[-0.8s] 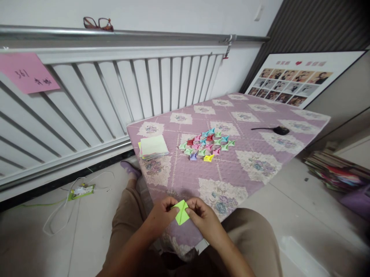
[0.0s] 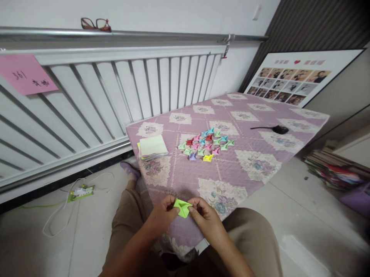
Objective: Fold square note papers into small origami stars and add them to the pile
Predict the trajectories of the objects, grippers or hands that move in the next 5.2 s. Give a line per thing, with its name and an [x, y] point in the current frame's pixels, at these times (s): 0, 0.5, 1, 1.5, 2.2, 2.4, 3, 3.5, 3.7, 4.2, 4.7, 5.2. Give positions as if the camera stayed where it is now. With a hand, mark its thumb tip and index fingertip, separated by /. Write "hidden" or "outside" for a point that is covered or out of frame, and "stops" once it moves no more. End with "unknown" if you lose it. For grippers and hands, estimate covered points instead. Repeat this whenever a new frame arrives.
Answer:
lime green note paper: [183, 209] [183, 211] [183, 208] [179, 209] [178, 211] [179, 209] [185, 211] [181, 220] [178, 217] [176, 223] [178, 222] [175, 211]
left hand: [179, 209]/[180, 207] [175, 210]/[179, 206] [178, 205]/[177, 199] [173, 204]/[173, 201] [173, 202]/[170, 197] [175, 201]/[171, 198] [180, 213]/[184, 207] [176, 215]/[174, 214] [175, 209]/[174, 211] [173, 215]/[173, 217] [176, 216]/[175, 217] [173, 202]/[170, 207]
right hand: [189, 206]/[188, 206] [186, 209]/[188, 207] [192, 212]/[188, 211] [189, 213]/[185, 208] [189, 217]/[181, 207] [190, 213]/[184, 211] [190, 207]/[189, 213] [190, 208]/[189, 207] [193, 206]/[192, 202] [184, 209]/[182, 210] [181, 203]/[182, 201] [182, 203]/[180, 202]

